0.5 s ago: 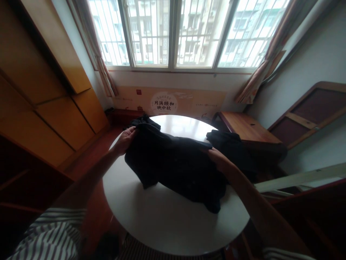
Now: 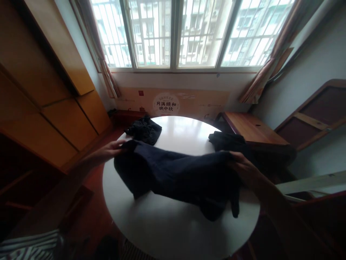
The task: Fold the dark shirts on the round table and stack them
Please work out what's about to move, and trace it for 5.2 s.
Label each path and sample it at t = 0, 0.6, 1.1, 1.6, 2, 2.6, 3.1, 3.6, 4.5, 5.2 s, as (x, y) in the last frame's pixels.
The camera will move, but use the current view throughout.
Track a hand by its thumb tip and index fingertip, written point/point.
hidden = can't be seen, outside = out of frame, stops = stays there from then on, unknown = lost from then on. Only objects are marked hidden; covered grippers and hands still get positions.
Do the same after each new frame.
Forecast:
navy short-sleeved button-up shirt: (176, 176) (184, 148) (182, 151) (167, 168) (168, 168) (176, 169) (175, 169) (175, 166) stops
left hand: (130, 148)/(133, 144) (178, 155)/(175, 152) (172, 169)/(173, 168) (135, 175)/(135, 183) (163, 186)/(171, 181) (165, 186)/(175, 181) (174, 136)/(176, 134) (178, 145)/(179, 140) (146, 136)/(143, 144) (142, 119)/(141, 117)
right hand: (220, 154)/(215, 155) (197, 156)/(196, 150) (212, 172)/(202, 166) (196, 206)/(196, 204) (183, 175)/(169, 164) (229, 190)/(229, 197) (179, 165)/(174, 157) (178, 165)/(174, 156) (191, 237)/(187, 228) (176, 185)/(174, 169)

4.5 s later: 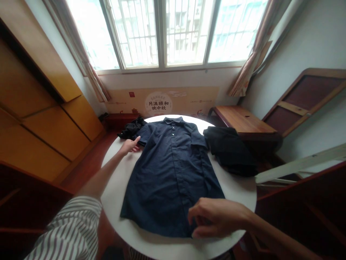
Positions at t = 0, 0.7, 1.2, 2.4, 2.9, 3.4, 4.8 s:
left hand: (141, 138)/(138, 147) (135, 121)/(133, 120) (168, 147)/(166, 139) unknown
right hand: (195, 235)/(190, 227) (176, 185)/(172, 169) (176, 199)/(170, 180) unknown

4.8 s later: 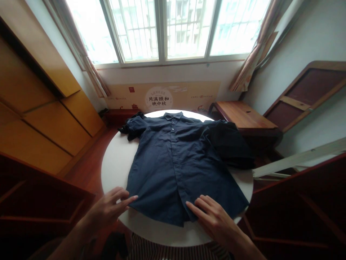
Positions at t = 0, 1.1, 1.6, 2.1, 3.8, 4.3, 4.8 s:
navy short-sleeved button-up shirt: (175, 160) (173, 163) (172, 164) (173, 165) (174, 168) (173, 167) (173, 164)
left hand: (125, 203)/(138, 198) (112, 204)/(114, 213) (125, 153)/(124, 153) (137, 127)/(132, 124) (163, 138)/(161, 134) stops
right hand: (199, 213)/(186, 205) (190, 222)/(181, 218) (170, 190)/(166, 181) (150, 188)/(144, 172) unknown

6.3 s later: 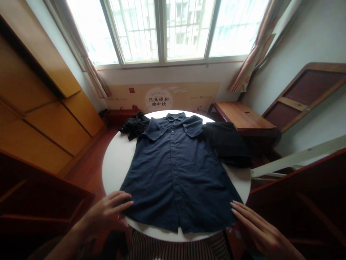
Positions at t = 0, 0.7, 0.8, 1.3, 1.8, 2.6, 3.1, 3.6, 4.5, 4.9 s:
left hand: (126, 222)/(134, 205) (121, 199)/(130, 198) (131, 170)/(135, 172) (159, 118)/(160, 118) (159, 116)/(159, 116) (155, 197)/(162, 177) (116, 202)/(130, 196) (118, 199)/(127, 192) (167, 205)/(167, 207) (219, 197)/(244, 198)
right hand: (249, 225)/(232, 212) (247, 210)/(232, 202) (236, 179)/(225, 176) (190, 116)/(189, 117) (185, 116)/(185, 114) (185, 199)/(179, 173) (226, 210)/(211, 199) (242, 200)/(225, 189) (220, 168)/(219, 165) (199, 116)/(199, 115)

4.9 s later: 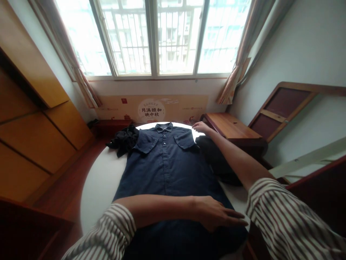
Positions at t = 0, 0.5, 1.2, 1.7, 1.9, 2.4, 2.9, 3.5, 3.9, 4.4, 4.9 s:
navy short-sleeved button-up shirt: (165, 179) (165, 177) (149, 180) (147, 184) (145, 181) (153, 185) (158, 191) (170, 189) stops
left hand: (219, 226)/(247, 227) (217, 214)/(219, 218) (103, 239)/(124, 221) (103, 210)/(108, 204) (114, 183)/(116, 179) (142, 169)/(143, 168) unknown
right hand: (192, 129)/(192, 129) (185, 126)/(186, 126) (141, 116)/(143, 116) (146, 132)/(148, 130) (151, 150)/(156, 140) (173, 188)/(168, 174) (186, 196)/(178, 182) (191, 188)/(189, 171) (185, 168)/(183, 158) (186, 170)/(183, 162) (173, 176)/(170, 165)

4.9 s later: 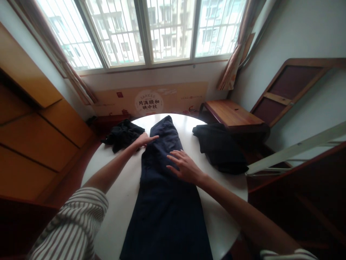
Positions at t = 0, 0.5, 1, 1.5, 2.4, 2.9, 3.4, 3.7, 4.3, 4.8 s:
navy short-sleeved button-up shirt: (167, 179) (163, 178) (161, 177) (164, 179) (163, 178) (165, 177) (161, 180) (161, 180) (161, 184) (164, 179)
left hand: (157, 137)/(150, 138) (155, 133)/(151, 129) (170, 144)/(170, 136) (170, 138)/(172, 133) (168, 131)/(172, 128) (171, 129)/(172, 124) (170, 135)/(174, 131) (130, 194)/(146, 195) (125, 227)/(138, 226) (134, 206)/(139, 208)
right hand: (168, 168)/(166, 157) (153, 194)/(147, 173) outside (157, 165)/(155, 155) (162, 144)/(162, 139) (156, 175)/(153, 159) outside/(152, 257) (209, 242)/(188, 232) (204, 235)/(189, 236) (201, 221)/(191, 197)

